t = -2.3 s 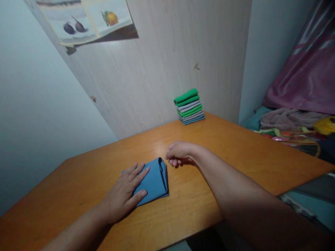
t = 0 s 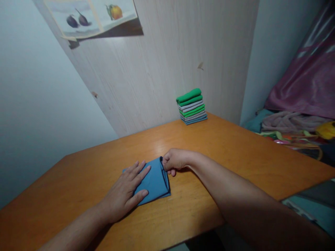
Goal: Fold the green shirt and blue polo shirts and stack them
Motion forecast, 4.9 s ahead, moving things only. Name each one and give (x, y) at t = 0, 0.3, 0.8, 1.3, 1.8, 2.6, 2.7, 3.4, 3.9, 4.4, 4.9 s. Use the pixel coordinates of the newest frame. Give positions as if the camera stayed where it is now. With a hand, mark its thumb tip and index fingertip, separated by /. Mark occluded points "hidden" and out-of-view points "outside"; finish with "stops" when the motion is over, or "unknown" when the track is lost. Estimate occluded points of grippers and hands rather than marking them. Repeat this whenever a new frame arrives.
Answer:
blue polo shirt: (151, 181) (151, 180) (152, 181) (145, 179) (144, 179) (149, 180) (149, 181) (146, 181) (143, 185) (151, 183) (149, 182)
right hand: (167, 172)/(167, 171) (165, 168)/(164, 170) (164, 165)/(167, 162) (163, 164)/(166, 162) (167, 158)/(167, 157) (154, 163)/(155, 159) (151, 164)/(151, 157) (146, 195)/(150, 165) (150, 193)/(152, 165) (150, 182)/(154, 161) (147, 184)/(151, 165)

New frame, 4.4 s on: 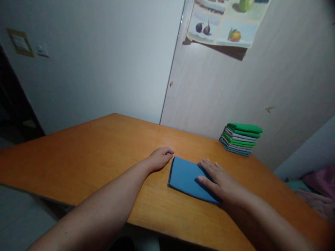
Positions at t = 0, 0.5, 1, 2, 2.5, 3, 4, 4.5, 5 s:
blue polo shirt: (191, 179) (188, 177) (187, 176) (193, 175) (191, 174) (198, 179) (194, 173) (196, 174) (194, 173)
left hand: (173, 156)/(175, 155) (173, 159)/(177, 157) (175, 158)/(177, 160) (175, 158)/(176, 160) (171, 155)/(173, 153) (203, 166)/(202, 158) (201, 188)/(195, 163) (202, 191)/(203, 174) (200, 197)/(198, 184)
right hand: (199, 179)/(198, 163) (191, 179)/(192, 165) (188, 182)/(192, 164) (176, 176)/(180, 159) (176, 172)/(180, 157) unknown

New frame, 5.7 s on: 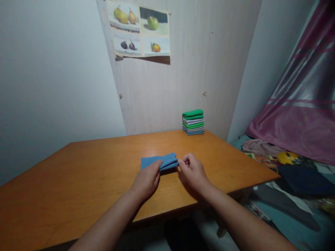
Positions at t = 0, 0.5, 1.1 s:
blue polo shirt: (160, 162) (168, 163) (186, 139)
left hand: (159, 173)/(164, 162) (169, 174)/(170, 160) (160, 150)/(160, 148)
right hand: (178, 162)/(180, 166) (167, 164)/(164, 163) (189, 140)/(189, 137)

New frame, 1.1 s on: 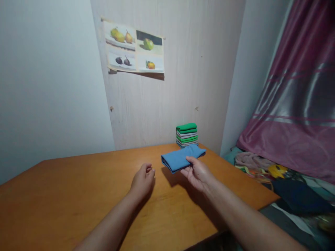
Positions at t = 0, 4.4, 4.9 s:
blue polo shirt: (182, 157) (185, 120) (164, 153)
right hand: (185, 158)/(184, 155) (190, 114)/(190, 114) (174, 139)/(171, 141)

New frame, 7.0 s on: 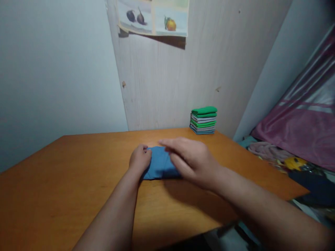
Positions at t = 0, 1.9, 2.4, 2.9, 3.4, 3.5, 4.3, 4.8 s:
blue polo shirt: hidden (163, 158) (163, 161) (169, 161) (173, 162) (173, 162) (175, 162) (172, 176)
right hand: (174, 161)/(169, 152) (209, 153)/(208, 155) (200, 150)/(201, 145) (210, 146)/(211, 146) (218, 164)/(220, 167) (218, 168)/(220, 171) (223, 166)/(221, 165) (230, 171)/(231, 173)

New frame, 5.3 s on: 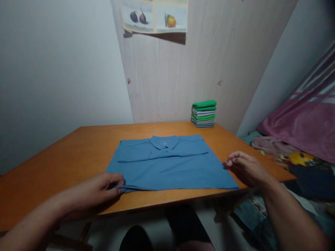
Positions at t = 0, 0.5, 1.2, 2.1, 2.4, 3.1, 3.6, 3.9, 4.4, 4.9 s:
blue polo shirt: (167, 166) (167, 168) (166, 170) (165, 174) (165, 175) (165, 171) (163, 167) (164, 168) (164, 166) (167, 167)
left hand: (121, 191)/(117, 194) (135, 180)/(136, 169) (137, 151)/(136, 150) (141, 144)/(140, 146) (139, 147)/(139, 144) (138, 142)/(137, 142) (127, 177)/(129, 176) (126, 178)/(125, 180) (129, 175)/(127, 177) (127, 176)/(117, 188)
right hand: (230, 159)/(230, 159) (206, 172)/(202, 163) (197, 147)/(195, 147) (177, 143)/(179, 141) (176, 143)/(178, 141) (179, 136)/(181, 136) (191, 178)/(189, 175) (201, 181)/(194, 180) (187, 163)/(188, 157) (219, 164)/(218, 157)

